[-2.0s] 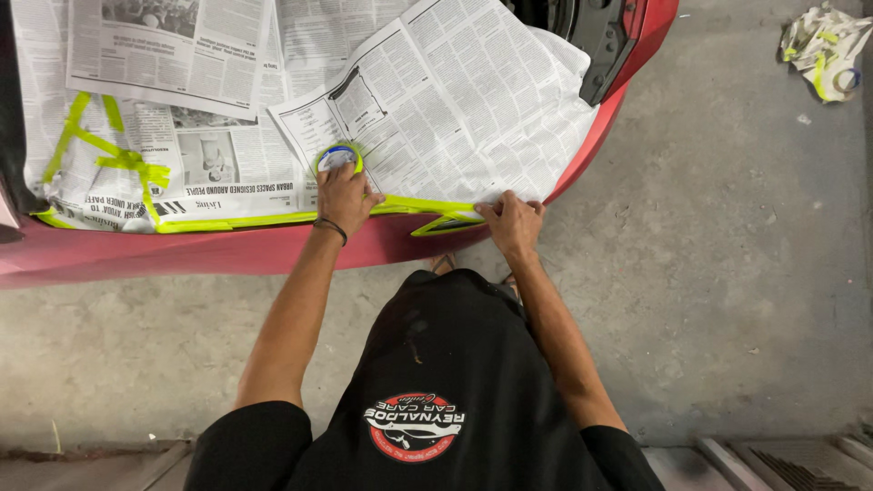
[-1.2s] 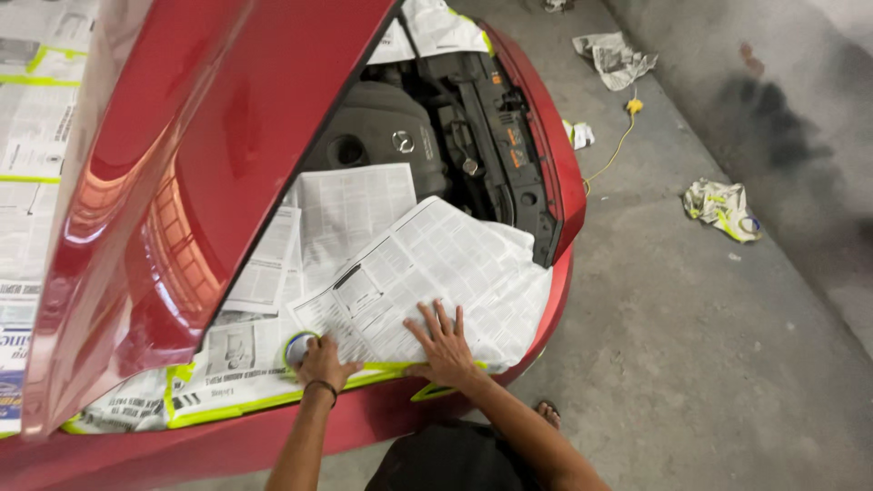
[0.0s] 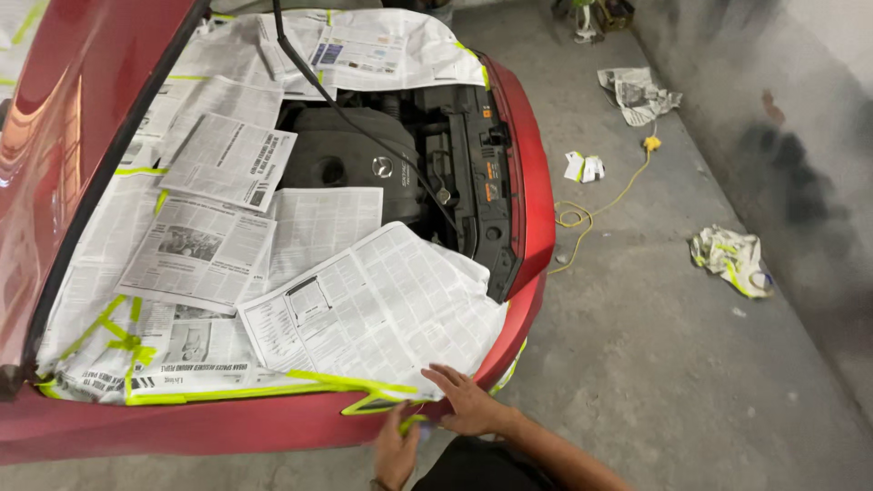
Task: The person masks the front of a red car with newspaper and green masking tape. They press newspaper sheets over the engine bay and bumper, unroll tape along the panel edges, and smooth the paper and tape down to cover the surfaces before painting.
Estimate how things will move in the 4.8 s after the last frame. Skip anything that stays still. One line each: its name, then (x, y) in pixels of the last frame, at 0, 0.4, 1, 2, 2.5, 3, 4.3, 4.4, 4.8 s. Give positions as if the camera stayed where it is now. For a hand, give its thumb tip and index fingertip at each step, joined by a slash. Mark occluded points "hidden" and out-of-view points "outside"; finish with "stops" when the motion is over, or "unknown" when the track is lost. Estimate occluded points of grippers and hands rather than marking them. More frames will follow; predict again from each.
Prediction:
roll of green masking tape: (412, 427) (556, 456) hidden (594, 432) hidden hidden (553, 439) (539, 434) (466, 398)
left hand: (419, 416)/(406, 392) (390, 424)/(371, 395) (352, 404)/(339, 375) outside (311, 478)/(262, 478) (417, 402)/(352, 382) outside outside outside
right hand: (442, 422)/(425, 371) (553, 448)/(555, 422) outside (565, 424)/(563, 407) (619, 470)/(621, 454) (593, 464)/(598, 443) (541, 449)/(537, 433) (530, 442)/(527, 428) (475, 401)/(451, 394)

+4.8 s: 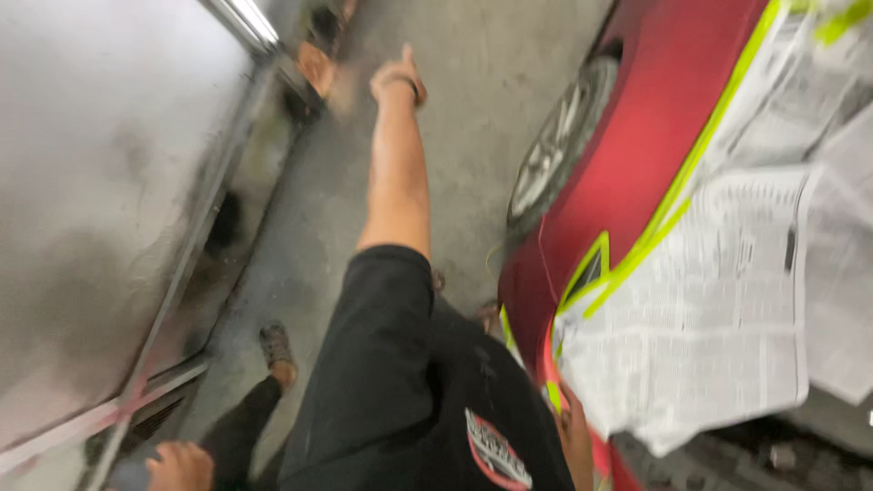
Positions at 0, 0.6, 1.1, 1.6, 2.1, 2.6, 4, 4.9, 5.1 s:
roll of green masking tape: (554, 397) (517, 309) (458, 302) (388, 294) (440, 333) (570, 305) (568, 277) (548, 320) (542, 328)
left hand: (413, 90)/(400, 34) (514, 299)/(518, 284) unknown
right hand: (549, 406)/(563, 381) (500, 293)/(498, 271) unknown

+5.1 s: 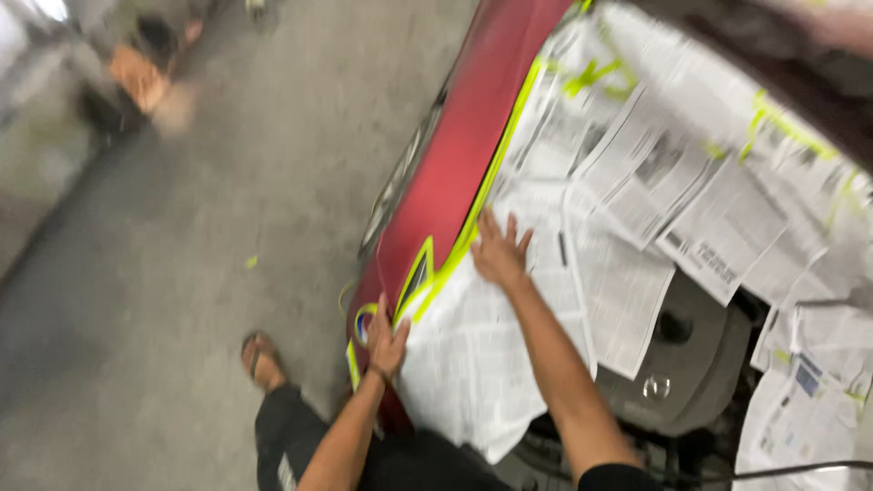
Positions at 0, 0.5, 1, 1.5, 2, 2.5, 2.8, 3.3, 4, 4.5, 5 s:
roll of green masking tape: (367, 325) (370, 326) (386, 285) (392, 262) (305, 282) (261, 276) (232, 272) (269, 189) (341, 108) (370, 128) (535, 219)
left hand: (414, 312)/(382, 282) (405, 296)/(384, 287) (440, 281)/(400, 257) (450, 272)/(413, 242) (357, 307)/(337, 266) (48, 380)/outside (248, 275)/(241, 234) (288, 202)/(291, 167) (346, 125)/(367, 107) (368, 140)/(385, 135) (491, 210)/(533, 218)
right hand: (467, 243)/(480, 203) (455, 222)/(490, 204) (463, 195)/(502, 181) (459, 209)/(498, 194) (428, 263)/(473, 247) (358, 349)/(401, 330) (390, 334)/(423, 319) (423, 279)/(456, 279) (381, 308)/(415, 343) (411, 318)/(438, 362) (481, 214)/(516, 232)

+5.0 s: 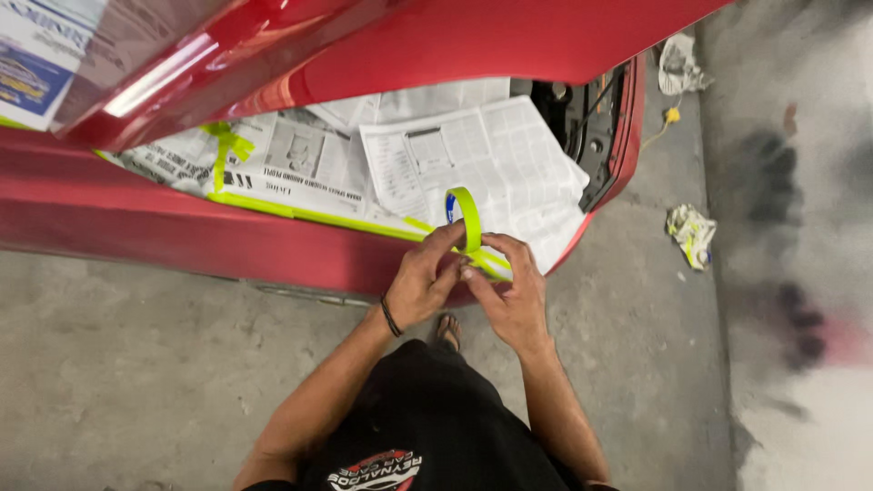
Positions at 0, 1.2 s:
roll of green masking tape: (464, 221) (432, 232)
left hand: (458, 261)/(461, 222) (439, 267)/(431, 238)
right hand: (474, 273)/(491, 242) (453, 263)/(457, 239)

